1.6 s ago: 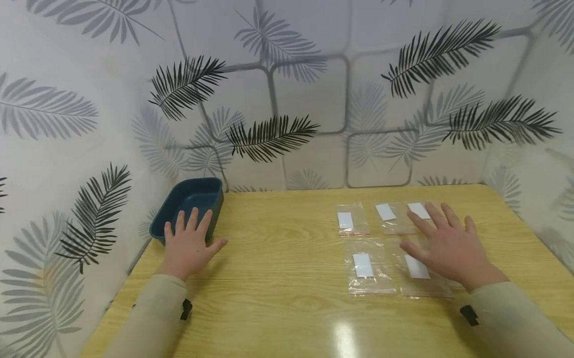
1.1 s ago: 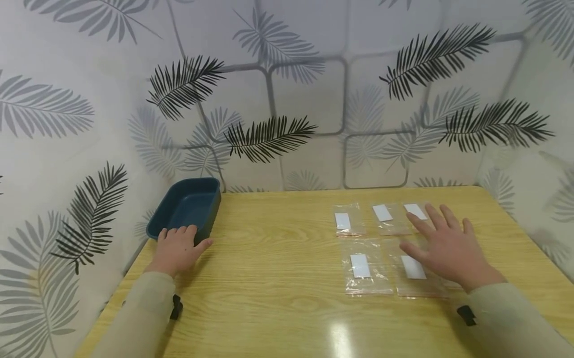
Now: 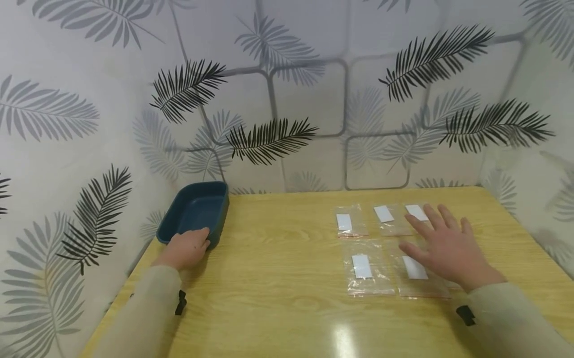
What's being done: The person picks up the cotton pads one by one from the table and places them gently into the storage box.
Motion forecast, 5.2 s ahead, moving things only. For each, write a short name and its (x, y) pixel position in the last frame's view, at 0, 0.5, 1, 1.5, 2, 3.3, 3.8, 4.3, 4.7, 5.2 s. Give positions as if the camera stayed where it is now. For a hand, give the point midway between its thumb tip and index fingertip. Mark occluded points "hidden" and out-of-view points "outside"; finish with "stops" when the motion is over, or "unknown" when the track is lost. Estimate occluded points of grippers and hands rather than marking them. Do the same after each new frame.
dark blue storage box: (195, 215) (207, 219) (227, 222) (256, 228) (286, 235) (308, 244) stops
left hand: (219, 233) (234, 237) (256, 244) (284, 257) (310, 266) (280, 223) (279, 228) stops

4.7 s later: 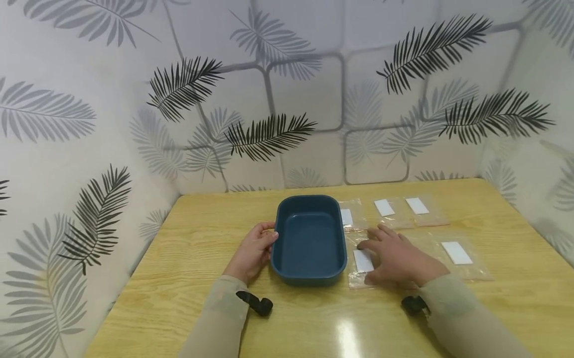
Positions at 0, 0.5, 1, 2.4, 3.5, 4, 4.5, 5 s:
cotton pad in larger clear bag: (364, 261) (364, 260) (366, 261) (371, 247) (319, 227) (312, 239) (313, 253) (313, 253)
right hand: (357, 255) (357, 256) (358, 256) (362, 242) (317, 225) (309, 225) (313, 222) (326, 206)

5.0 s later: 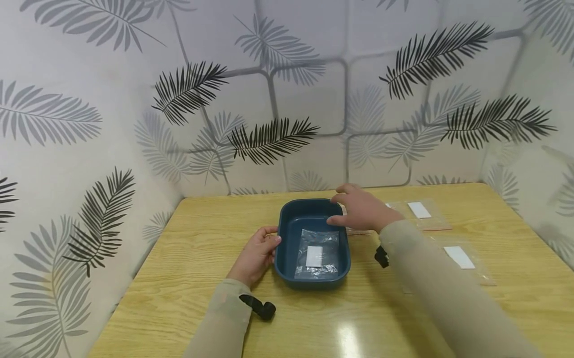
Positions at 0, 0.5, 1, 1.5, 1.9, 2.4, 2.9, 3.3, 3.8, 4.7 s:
cotton pad in small clear bag: (350, 221) (350, 221) (350, 221) (349, 221) (350, 221) (349, 222) (350, 223) (352, 225) (353, 224) (357, 206)
right hand: (329, 209) (341, 202) (343, 207) (342, 216) (343, 218) (344, 220) (344, 223) (346, 222) (349, 223) (352, 205)

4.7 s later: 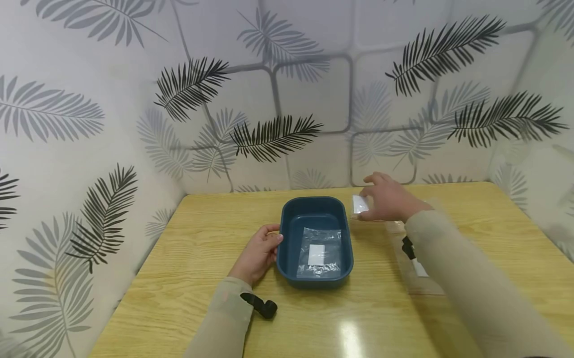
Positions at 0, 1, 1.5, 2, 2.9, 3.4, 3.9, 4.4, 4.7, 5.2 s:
cotton pad in small clear bag: (361, 205) (320, 219) (312, 229) (316, 254) stops
right hand: (355, 205) (320, 221) (311, 227) (313, 226) (351, 208) (378, 203) (387, 210) (380, 213) stops

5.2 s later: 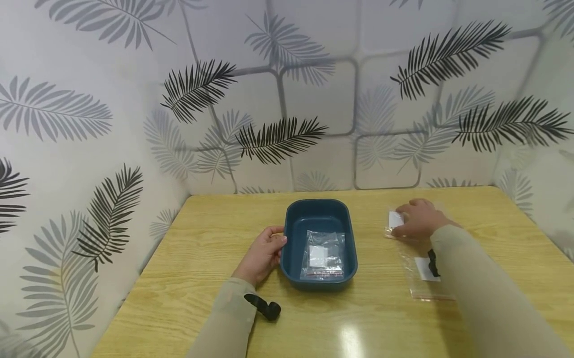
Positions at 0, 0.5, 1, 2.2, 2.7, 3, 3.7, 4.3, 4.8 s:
cotton pad in small clear bag: (396, 221) (396, 222) (395, 224) (366, 210) (347, 215) (338, 220) (322, 241) stops
right hand: (387, 218) (389, 221) (388, 220) (362, 206) (347, 212) (338, 217) (321, 223) (330, 223) (340, 226)

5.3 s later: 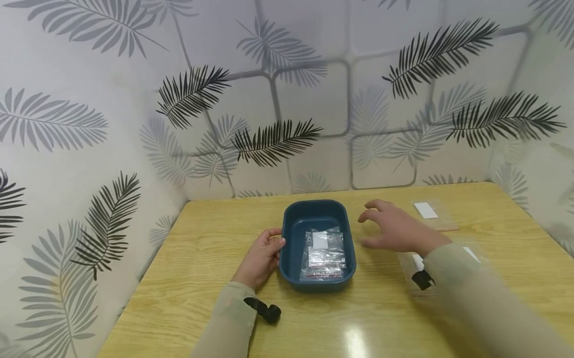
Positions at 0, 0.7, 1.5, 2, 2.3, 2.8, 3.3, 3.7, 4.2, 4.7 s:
cotton pad in larger clear bag: (420, 264) (420, 264) (418, 261) (417, 260) (418, 260) (416, 262) (413, 258) (409, 252) (388, 238) (357, 230)
right hand: (357, 228) (407, 253) (416, 262) (415, 260) (414, 260) (412, 260) (410, 256) (406, 250) (386, 236) (356, 230)

